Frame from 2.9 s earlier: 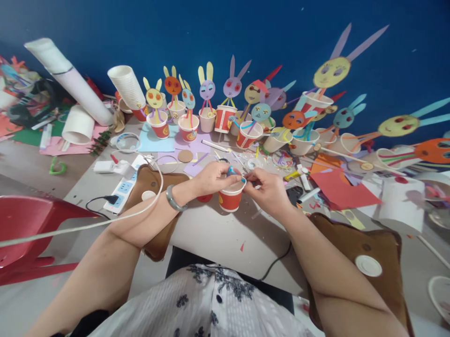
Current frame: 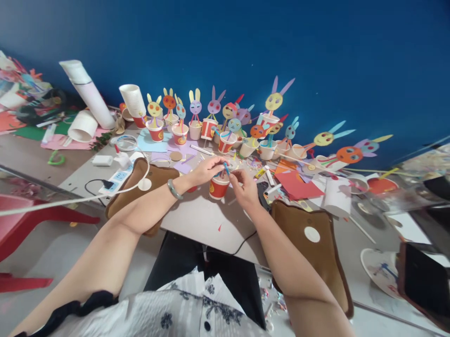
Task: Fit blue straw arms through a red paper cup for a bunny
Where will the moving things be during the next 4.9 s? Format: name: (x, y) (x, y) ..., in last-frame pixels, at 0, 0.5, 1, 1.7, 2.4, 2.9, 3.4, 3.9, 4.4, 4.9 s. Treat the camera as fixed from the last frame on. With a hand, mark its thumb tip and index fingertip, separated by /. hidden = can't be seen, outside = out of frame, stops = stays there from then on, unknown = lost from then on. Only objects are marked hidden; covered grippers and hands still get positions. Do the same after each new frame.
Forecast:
red paper cup: (219, 184) (222, 193) (227, 180) (241, 172) (220, 192) (224, 198) (221, 202) stops
blue bendy straw pair: (226, 170) (228, 176) (240, 167) (255, 162) (231, 178) (231, 181) (231, 183) (231, 187) (230, 188) (231, 190)
left hand: (225, 167)/(228, 166) (229, 181)/(234, 170) (226, 163)/(225, 165) (232, 179)/(218, 181) (230, 179)/(233, 175) (232, 183)/(230, 179) (234, 185)/(230, 182) (234, 186)/(231, 183) (234, 183)/(230, 181) (233, 186)/(230, 186)
right hand: (229, 175)/(230, 176) (231, 178)/(231, 180) (239, 168)/(244, 173) (258, 164)/(260, 169) (231, 182)/(231, 183) (231, 184)/(232, 184) (234, 184)/(234, 189) (235, 183)/(236, 189) (233, 184)/(235, 190) (232, 181)/(236, 189)

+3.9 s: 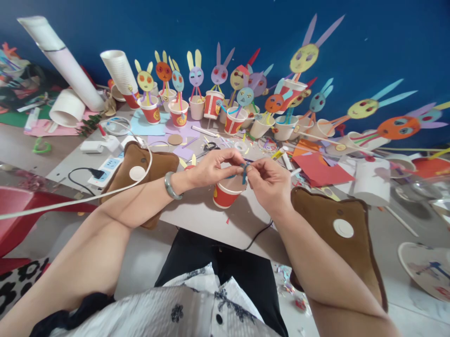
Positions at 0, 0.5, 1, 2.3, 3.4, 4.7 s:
red paper cup: (228, 191) (226, 191) (228, 194) (237, 172) (241, 174) (235, 180)
blue bendy straw pair: (243, 172) (241, 174) (243, 177) (248, 158) (250, 157) (247, 162)
left hand: (248, 170)/(243, 167) (247, 167)/(241, 166) (246, 171)/(241, 171) (225, 160)/(227, 161) (233, 163)/(231, 161) (239, 169)/(235, 166)
right hand: (248, 167)/(250, 175) (245, 169)/(247, 176) (243, 165)/(249, 175) (252, 159)/(256, 162) (250, 158)/(257, 159) (239, 168)/(245, 165)

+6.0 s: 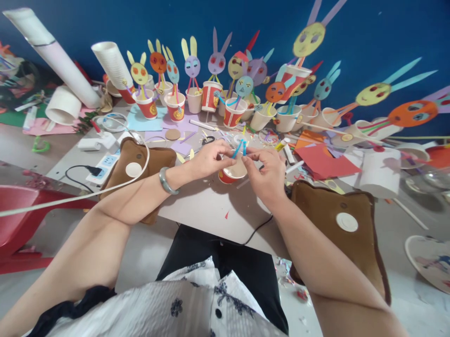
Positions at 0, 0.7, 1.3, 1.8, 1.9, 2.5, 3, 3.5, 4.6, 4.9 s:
blue bendy straw pair: (240, 149) (238, 151) (235, 147) (235, 148) (237, 149) (238, 151) (241, 156) (240, 155) (231, 144) (230, 142)
left hand: (240, 162)/(233, 161) (242, 162)/(231, 162) (241, 158)/(230, 161) (238, 157)/(229, 161) (239, 159)/(232, 161) (238, 161)/(236, 160) (242, 165)/(237, 167) (245, 164)/(232, 166) (239, 149)/(226, 156) (236, 148)/(225, 155)
right hand: (242, 156)/(244, 162) (238, 158)/(237, 164) (239, 166)/(230, 161) (240, 166)/(231, 161) (240, 164)/(235, 162) (241, 164)/(238, 168) (243, 154)/(244, 154) (251, 157)/(248, 156) (242, 161)/(249, 164) (238, 162)/(240, 162)

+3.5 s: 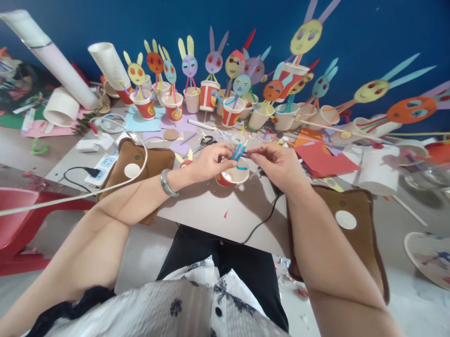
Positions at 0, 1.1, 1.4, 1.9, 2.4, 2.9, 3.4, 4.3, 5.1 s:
red paper cup: (233, 174) (228, 167) (226, 165) (226, 165) (224, 165) (227, 165) stops
blue bendy straw pair: (238, 154) (229, 144) stops
left hand: (243, 163)/(230, 166) (236, 149)/(224, 155) (234, 147)/(223, 155) (233, 147)/(223, 155) (231, 148)/(221, 154) (234, 148)/(229, 151) unknown
right hand: (249, 156)/(246, 155) (240, 160)/(247, 164) (236, 161)/(238, 162) (237, 161)/(242, 167) (233, 162)/(239, 167) (236, 159)/(240, 164) (236, 160)/(239, 164) (239, 161)/(237, 164) (239, 157)/(240, 159)

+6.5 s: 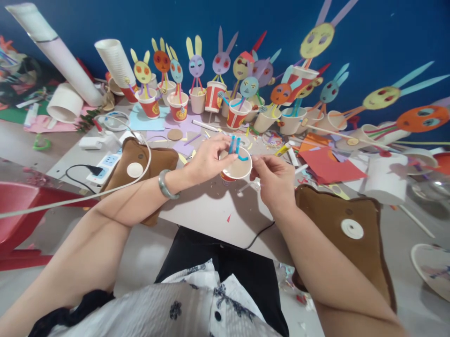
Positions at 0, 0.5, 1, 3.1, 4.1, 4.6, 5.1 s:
red paper cup: (236, 166) (234, 169) (247, 154) (244, 163) (235, 178) stops
blue bendy straw pair: (235, 148) (234, 147) (254, 133) (254, 150) (244, 160) (245, 161) (244, 157)
left hand: (237, 154)/(234, 159) (240, 154)/(236, 156) (240, 136)/(230, 142) (248, 182)/(248, 146) (244, 159)/(243, 156) (246, 163)/(246, 160) (247, 159)/(244, 154)
right hand: (249, 155)/(250, 163) (248, 158)/(250, 164) (267, 146)/(271, 153) unknown

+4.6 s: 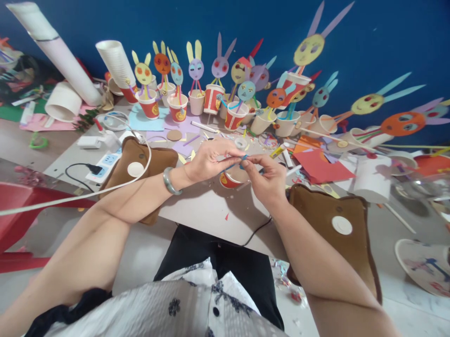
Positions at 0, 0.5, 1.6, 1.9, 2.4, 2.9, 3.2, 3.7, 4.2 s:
red paper cup: (233, 176) (234, 177) (230, 173) (230, 175) (228, 172) (225, 175) (226, 175) (225, 176) (229, 162)
blue bendy straw pair: (243, 161) (241, 157) (237, 153) (236, 155) (234, 156) (232, 156) (234, 157) (230, 158) (234, 146)
left hand: (244, 162)/(244, 159) (245, 159)/(242, 154) (244, 158)/(234, 157) (243, 155)/(229, 158) (243, 151)/(231, 155) (243, 148)/(227, 155) (244, 151)/(230, 158) (239, 148)/(229, 154) (237, 179)/(238, 142)
right hand: (242, 160)/(242, 163) (241, 159)/(242, 159) (244, 169)/(244, 172) (244, 172)/(244, 174) (243, 171)/(244, 174) (239, 172)/(244, 176) (237, 174)/(242, 173) (236, 173)/(244, 176) (241, 165)/(245, 167)

